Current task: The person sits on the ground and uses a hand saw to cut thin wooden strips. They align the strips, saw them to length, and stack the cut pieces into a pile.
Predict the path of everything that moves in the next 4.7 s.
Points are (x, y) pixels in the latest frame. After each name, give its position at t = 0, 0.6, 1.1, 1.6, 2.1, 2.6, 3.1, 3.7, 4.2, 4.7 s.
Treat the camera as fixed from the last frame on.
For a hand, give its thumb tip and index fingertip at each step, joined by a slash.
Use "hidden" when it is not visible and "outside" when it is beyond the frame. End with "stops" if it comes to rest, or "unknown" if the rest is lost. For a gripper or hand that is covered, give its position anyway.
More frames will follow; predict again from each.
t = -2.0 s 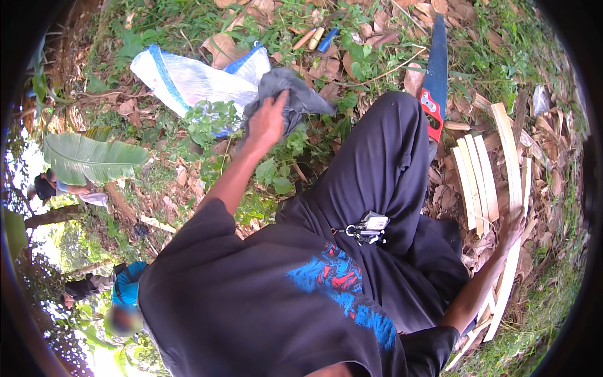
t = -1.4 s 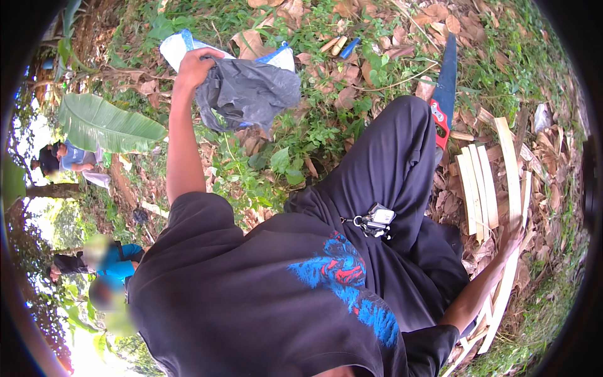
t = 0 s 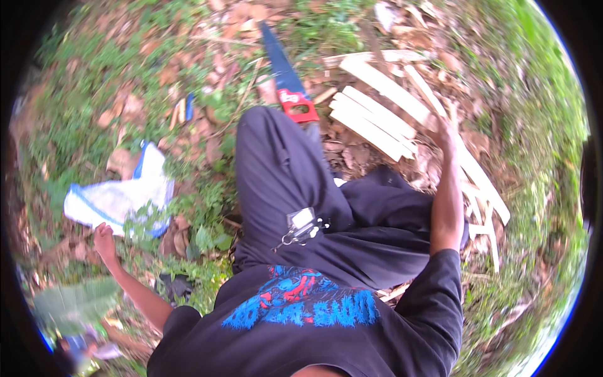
long wide wooden plank with bark edge: (430, 120) (436, 131) (450, 131) (467, 63) (462, 64) (452, 112) (414, 128) (412, 122) (413, 122) (405, 123)
small wooden frame: (481, 221) (481, 221) (481, 221) (465, 189) (513, 180) (504, 137) stops
left hand: (108, 228)/(105, 225) (372, 140)/(372, 117) (391, 111)/(394, 90) (375, 73)/(369, 54) (371, 70)/(364, 49) (387, 98)/(387, 70) (383, 99)/(378, 90) (377, 92)/(373, 84) (379, 97)/(383, 84) (369, 97)/(378, 86)
right hand: (427, 132)/(433, 110) (432, 144)/(439, 123) (465, 144)/(475, 128) (446, 204)/(457, 202) (537, 158)/(548, 159) (524, 192)/(528, 189) (422, 119)/(428, 123) (424, 112)/(425, 118) (410, 110)/(412, 114) (414, 114)/(415, 120)

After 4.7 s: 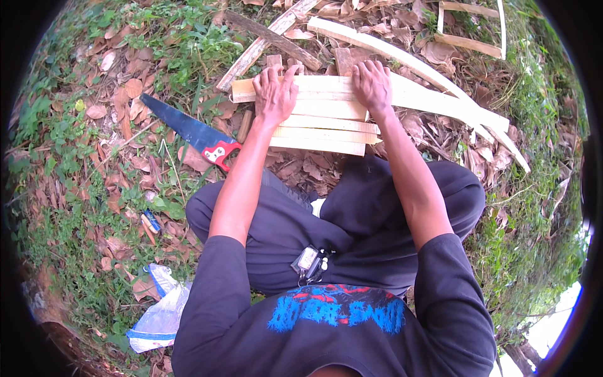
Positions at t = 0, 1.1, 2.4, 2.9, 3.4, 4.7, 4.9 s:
long wide wooden plank with bark edge: (351, 89) (366, 61) (377, 87) (373, 86) (381, 87) stops
left hand: (294, 84)/(295, 66) (213, 202)/(203, 198) (219, 198)/(215, 196) (219, 197)/(216, 197) (248, 175)/(240, 172) (284, 147)/(282, 143) (279, 135)/(277, 136)
right hand: (356, 67)/(360, 71) (377, 49)/(379, 44) (366, 94)/(371, 74) (365, 96)/(371, 73) (330, 134)/(322, 110) (332, 124)/(320, 107) (340, 123)/(332, 105)

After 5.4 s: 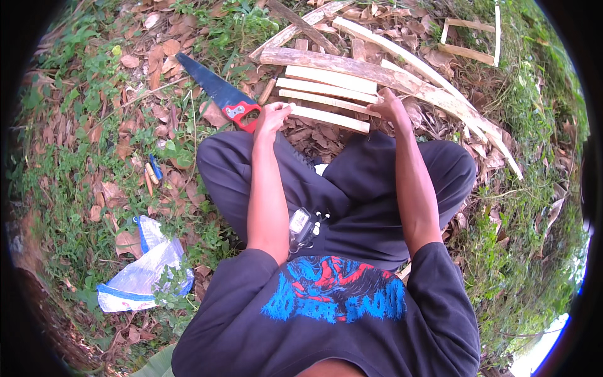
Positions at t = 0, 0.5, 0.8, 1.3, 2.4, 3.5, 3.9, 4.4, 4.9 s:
long wide wooden plank with bark edge: (386, 75) (386, 75) (386, 75) (386, 75) (386, 75) (438, 72) stops
short pale wooden strip: (329, 118) (331, 115) (331, 115) (331, 115) (325, 107) stops
left hand: (293, 105)/(292, 109) (293, 102)/(293, 103) (292, 103)/(293, 105) (288, 102)/(289, 105) (291, 101)/(274, 95) (293, 103)/(270, 95) (291, 87)/(267, 75) (297, 112)/(284, 105) (291, 110)/(280, 106)
right hand: (368, 106)/(381, 94) (377, 99)/(384, 93) (377, 101)/(383, 97) (373, 101)/(381, 99) (365, 120)/(361, 94) (416, 74)/(424, 70) (360, 92)/(370, 79) (351, 65)/(366, 55) (359, 65)/(376, 54)

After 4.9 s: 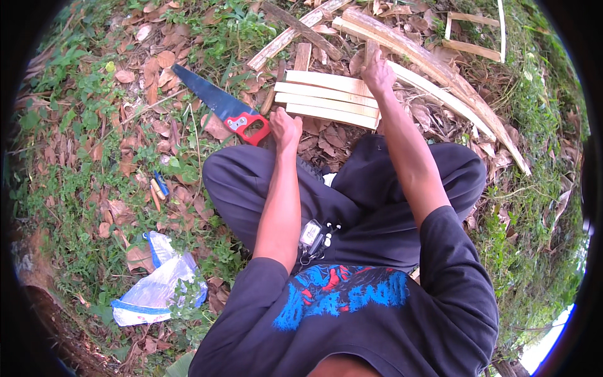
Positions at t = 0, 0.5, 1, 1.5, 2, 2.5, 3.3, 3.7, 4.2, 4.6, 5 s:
left hand: (296, 117)/(285, 113) (279, 94)/(262, 89) (287, 97)/(270, 95) (280, 92)/(278, 93) (284, 93)/(274, 84) (287, 88)/(277, 79) (299, 115)/(287, 107) (294, 113)/(282, 107) (278, 103)/(273, 95) (291, 111)/(280, 98) (297, 111)/(284, 94)
right hand: (364, 66)/(381, 54) (391, 90)/(396, 87) (414, 106)/(417, 109) (372, 104)/(390, 94) (380, 107)/(389, 99) (385, 104)/(390, 96) (322, 121)/(300, 81) (319, 118)/(306, 80) (359, 88)/(372, 77) (368, 106)/(384, 88) (325, 115)/(313, 87)

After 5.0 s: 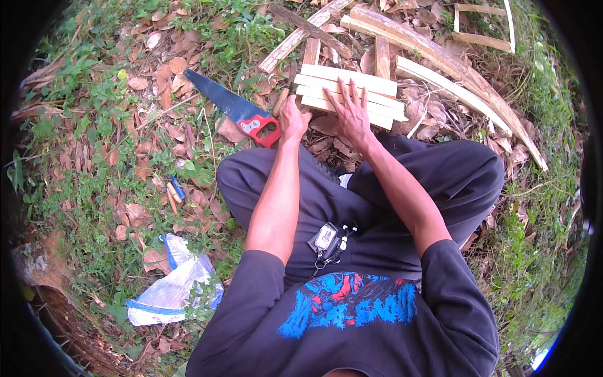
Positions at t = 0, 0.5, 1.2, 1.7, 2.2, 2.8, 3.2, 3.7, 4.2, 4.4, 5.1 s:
short wide pale wooden strip: (349, 77) (349, 77) (349, 77) (342, 71) (345, 57) stops
thin pale wooden strip: (347, 90) (347, 90) (347, 90) (340, 82) (344, 68) (353, 67) stops
thin yellowish wooden strip: (346, 99) (346, 99) (346, 99) (341, 92) (345, 78) (357, 78) (357, 78) (357, 78) (356, 79) (358, 78) (349, 87)
short pale wooden strip: (344, 110) (344, 110) (345, 106) (345, 106) (344, 104) (345, 99) stops
left hand: (310, 113)/(296, 96) (309, 108)/(297, 95) (316, 102)/(318, 107) (322, 102)/(323, 104) (320, 102)/(322, 103) (321, 100)/(324, 99) (322, 98)/(324, 97) (322, 99)/(324, 98) (315, 81)/(302, 78) (317, 84)/(300, 76) (297, 85)/(293, 80)
right hand: (339, 115)/(325, 87) (334, 110)/(325, 86) (343, 121)/(331, 80) (353, 99)/(340, 77) (365, 82)/(358, 60) (386, 105)/(393, 102) (387, 102)/(394, 99) (387, 102)/(393, 102) (385, 102)/(392, 102) (384, 103)/(391, 103) (385, 103)/(406, 95)

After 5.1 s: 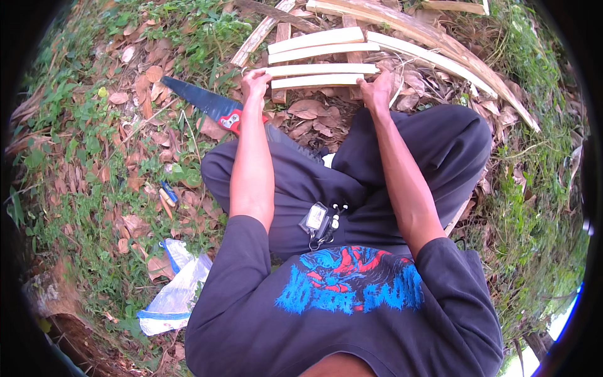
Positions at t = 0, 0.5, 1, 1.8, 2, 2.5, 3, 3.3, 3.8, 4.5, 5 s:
short wide pale wooden strip: (316, 39) (316, 39) (316, 39) (316, 39) (316, 39) (319, 49) (320, 51) (319, 52) (324, 54) (318, 56) (318, 56)
thin pale wooden strip: (323, 49) (323, 49) (320, 52) (320, 62) stops
wooden strip with dark bark side: (282, 16) (282, 16) (282, 16) (282, 16) (282, 16) (282, 16) (282, 16) (282, 16) (281, 15) (301, 5) (311, 24)
left hand: (269, 75)/(265, 71) (270, 76)/(263, 75) (272, 62)/(266, 58) (271, 65)/(270, 67) (267, 59)/(264, 62) (273, 52)/(271, 51) (273, 55)/(271, 54) (270, 51)/(264, 50) (279, 11)/(268, 21) (276, 12)/(274, 14) (261, 33)/(253, 38)
right hand: (359, 79)/(379, 69) (360, 79)/(381, 68) (368, 45)/(375, 42) (372, 59)/(376, 56) (373, 52)/(379, 51) (365, 42)/(371, 39) (364, 47)/(369, 45) (366, 46)/(373, 42) (370, 43)/(373, 41) (352, 27)/(357, 21) (360, 30)/(361, 28)

